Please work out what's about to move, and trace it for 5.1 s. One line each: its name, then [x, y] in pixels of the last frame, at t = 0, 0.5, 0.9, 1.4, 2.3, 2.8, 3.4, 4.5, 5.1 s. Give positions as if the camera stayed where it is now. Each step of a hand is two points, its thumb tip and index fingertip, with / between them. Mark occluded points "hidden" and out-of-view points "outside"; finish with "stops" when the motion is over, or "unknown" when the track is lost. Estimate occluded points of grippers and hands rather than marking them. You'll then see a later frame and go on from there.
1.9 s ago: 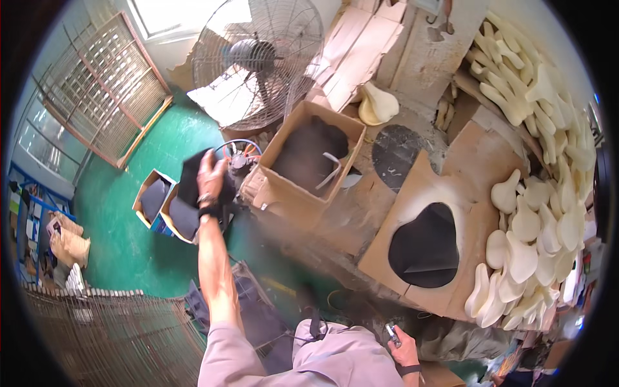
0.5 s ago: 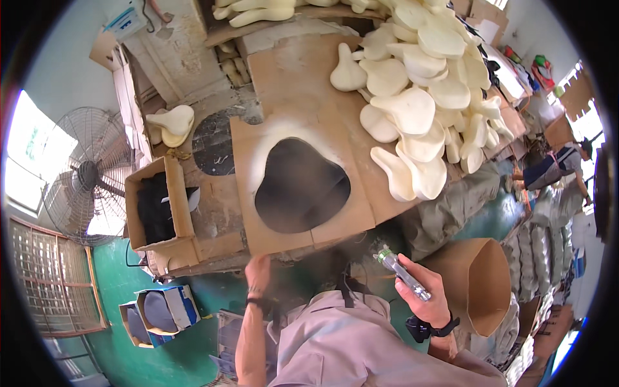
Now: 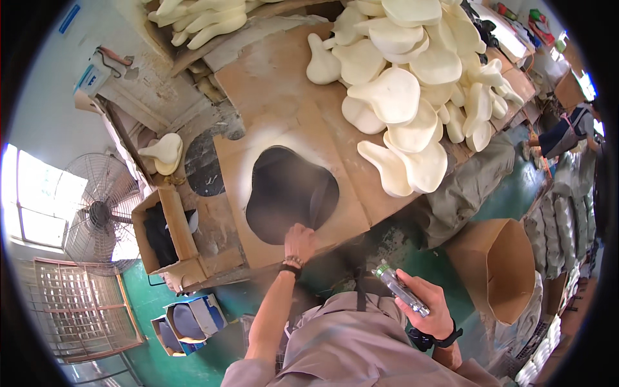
metal spray gun: [399, 288] [411, 264] [388, 284] [378, 305] [393, 258] [395, 245] [383, 301] [376, 286] [392, 298]
left hand: [314, 239]/[310, 234] [304, 297]/[300, 295] [301, 326]/[298, 324] [295, 308]/[295, 307] [289, 199]/[280, 187] [279, 201]/[268, 188] [298, 330]/[296, 329] [297, 320]/[296, 319] [291, 310]/[292, 309]
right hand: [399, 301]/[401, 273] [412, 278]/[409, 245] [392, 296]/[385, 265] [385, 317]/[371, 288] [396, 272]/[389, 243] [394, 259]/[393, 230] [396, 315]/[377, 284] [380, 298]/[369, 268] [394, 306]/[387, 278]

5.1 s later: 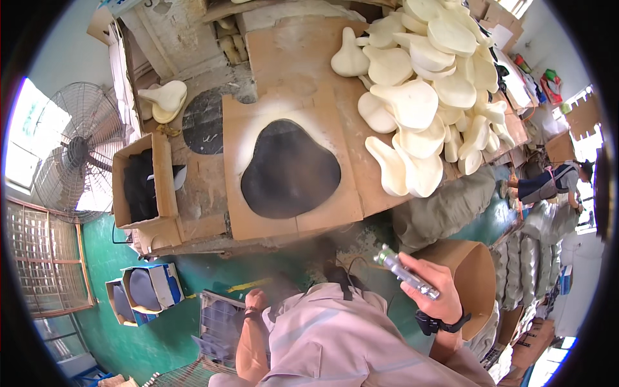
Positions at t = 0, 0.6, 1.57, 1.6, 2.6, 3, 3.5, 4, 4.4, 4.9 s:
metal spray gun: [406, 274] [415, 270] [414, 275] [414, 273] [413, 252] [367, 265] [289, 321] [229, 364] [216, 371] [222, 334]
black saddle cover: [289, 171] [289, 171] [289, 171] [289, 171] [273, 117] [178, 163] [255, 344] [252, 355] [234, 359] [249, 340]
left hand: [263, 292]/[263, 292] [261, 295]/[260, 293] [253, 212]/[248, 208] [255, 211]/[249, 207] [237, 119]/[242, 102] [164, 252]/[154, 220] [261, 362]/[252, 356] [257, 376]/[251, 372] [236, 382]/[228, 376] [237, 373]/[229, 360]
right hand: [406, 283]/[405, 253] [411, 285]/[414, 253] [413, 292]/[411, 261] [412, 292]/[412, 260] [401, 268]/[403, 239] [377, 270]/[365, 246] [311, 302]/[289, 295] [251, 349]/[230, 346] [233, 355]/[218, 358] [238, 323]/[228, 322]

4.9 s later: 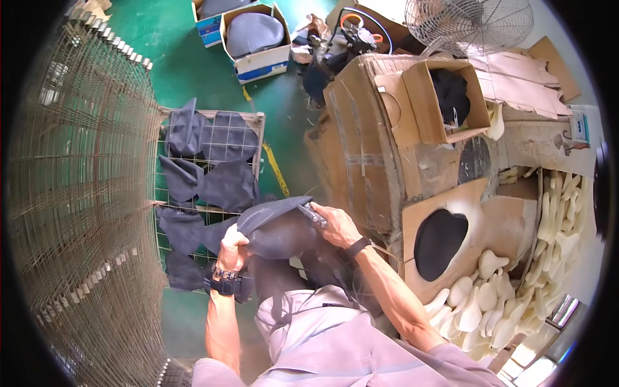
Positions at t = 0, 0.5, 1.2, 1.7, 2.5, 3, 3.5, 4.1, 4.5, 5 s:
metal spray gun: [311, 214] [313, 237] [442, 225] stops
black saddle cover: [278, 227] [268, 234] [283, 236] [303, 239] [302, 230] [308, 224] [321, 227] [249, 182] [232, 136] [237, 131]
left hand: [245, 240]/[258, 220] [244, 245]/[247, 236] [249, 255]/[253, 232] [278, 274]/[296, 238] [239, 249]/[252, 238] [223, 215]/[251, 206] [251, 242]/[260, 224] [242, 195]/[243, 193] [219, 148]/[219, 145] [218, 153]/[212, 155]
right hand: [319, 224]/[311, 205] [320, 249]/[305, 230] [422, 228]/[439, 225] [339, 235]/[334, 230] [369, 210]/[369, 212] [381, 229]/[375, 229] [391, 219]/[389, 222] [342, 242]/[339, 245] [331, 266]/[330, 269] [325, 277]/[324, 281]

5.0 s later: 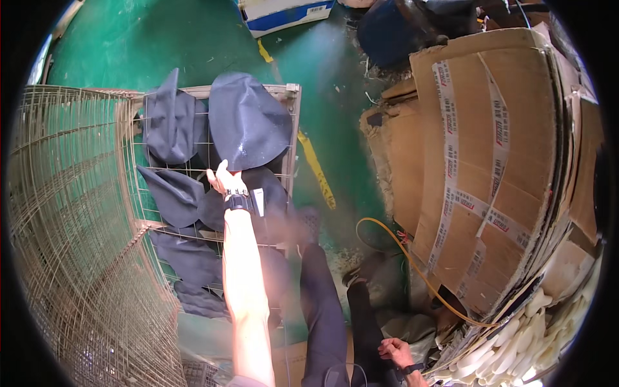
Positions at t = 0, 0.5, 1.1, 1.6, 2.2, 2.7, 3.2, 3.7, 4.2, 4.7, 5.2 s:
metal spray gun: [524, 292] [524, 292] [524, 292] [524, 292] [524, 292] [528, 288] [521, 275] [512, 372] outside outside outside
wire mesh rack shelf: hidden hidden hidden outside [258, 386] [378, 386] stops
left hand: [219, 163]/[209, 164] [222, 173]/[215, 173] [165, 354]/[141, 347] [175, 363]/[165, 364] [302, 346]/[300, 339] [309, 364]/[303, 359] [323, 363]/[318, 355] [309, 353]/[309, 341] [297, 344]/[298, 338] [284, 326]/[285, 321] [361, 325]/[356, 312]
right hand: [386, 343]/[382, 343] [379, 337]/[374, 337] [406, 334]/[401, 331] [434, 336]/[430, 332] [492, 327]/[495, 319] [515, 293]/[516, 287] [514, 275]/[515, 270] [502, 375]/[502, 372] outside outside outside

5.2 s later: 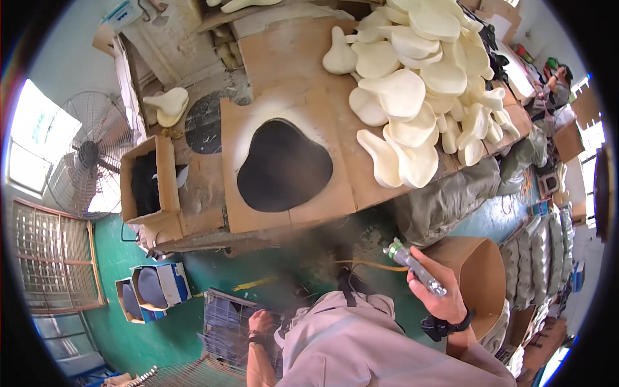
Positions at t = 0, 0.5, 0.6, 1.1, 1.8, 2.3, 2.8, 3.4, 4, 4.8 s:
metal spray gun: [416, 268] [401, 245] [396, 242] [379, 262] [424, 247] [397, 231] [394, 233] [394, 266] [403, 255] [373, 294]
left hand: [263, 311]/[264, 309] [271, 311]/[272, 310] [272, 315]/[272, 314] [276, 315]/[275, 313] [272, 307]/[272, 304] [272, 308]/[271, 305] [275, 310]/[274, 309] [274, 306]/[273, 305] [275, 312]/[274, 308] [256, 267]/[257, 263]
right hand: [416, 284]/[416, 250] [398, 262]/[400, 226] [392, 261]/[394, 224] [382, 278]/[373, 244] [420, 262]/[422, 233] [393, 249]/[393, 215] [393, 250]/[393, 216] [395, 278]/[391, 246] [399, 275]/[397, 239] [375, 308]/[378, 276]

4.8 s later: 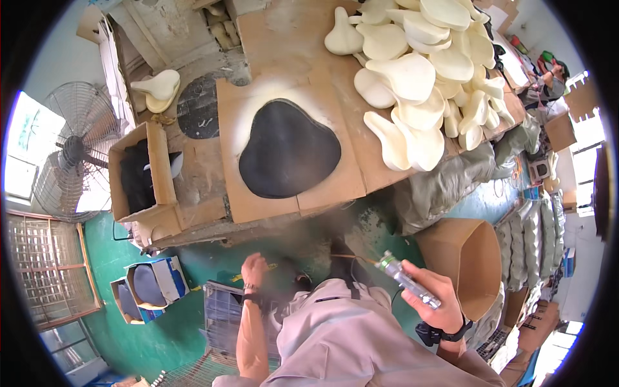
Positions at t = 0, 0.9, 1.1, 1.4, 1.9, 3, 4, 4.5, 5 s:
metal spray gun: [408, 281] [428, 209] [410, 195] [393, 188] [333, 189] [264, 285] [259, 298] [270, 281] [413, 223]
black saddle cover: [288, 151] [289, 147] [299, 135] [289, 98] [223, 151] [234, 335] [223, 335] stops
left hand: [261, 259]/[261, 254] [252, 186]/[247, 186] [258, 148]/[257, 150] [232, 111]/[233, 93] [195, 202]/[192, 174] [241, 358]/[232, 350] [247, 352]/[248, 348] [274, 299]/[276, 295] [275, 310]/[278, 310]
right hand: [407, 294]/[409, 262] [428, 222]/[426, 190] [419, 213]/[409, 175] [402, 200]/[386, 167] [342, 197]/[326, 179] [276, 288]/[253, 281] [260, 300]/[256, 294] [280, 287]/[260, 273] [408, 236]/[410, 206]

